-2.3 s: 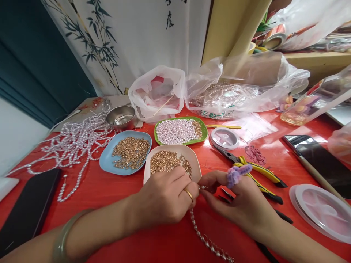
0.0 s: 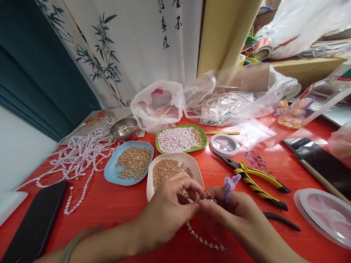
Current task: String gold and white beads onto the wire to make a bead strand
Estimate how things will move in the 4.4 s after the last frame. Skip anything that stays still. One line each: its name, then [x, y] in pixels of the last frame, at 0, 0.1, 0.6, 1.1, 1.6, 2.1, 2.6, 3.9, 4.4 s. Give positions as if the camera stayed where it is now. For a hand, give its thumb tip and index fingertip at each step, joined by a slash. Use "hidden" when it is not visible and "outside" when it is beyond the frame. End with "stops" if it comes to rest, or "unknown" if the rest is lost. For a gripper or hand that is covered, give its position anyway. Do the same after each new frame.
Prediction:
gold and white bead strand: [189, 226] [190, 226] [178, 213] [177, 206] [174, 224] [178, 233] [176, 223] [172, 217] [171, 217]
left hand: [204, 204]/[205, 200] [203, 207]/[208, 201] [201, 194]/[195, 174] [200, 192]/[188, 182] [208, 196]/[206, 193] [204, 188]/[201, 192] [202, 185]/[199, 186] [202, 185]/[199, 195] [206, 185]/[202, 196]
right hand: [196, 201]/[203, 213] [198, 201]/[202, 212] [223, 178]/[217, 165] [209, 194]/[197, 197] [202, 198]/[199, 216] [210, 202]/[198, 206] [209, 194]/[201, 195] [203, 193]/[209, 204] [203, 196]/[210, 199]

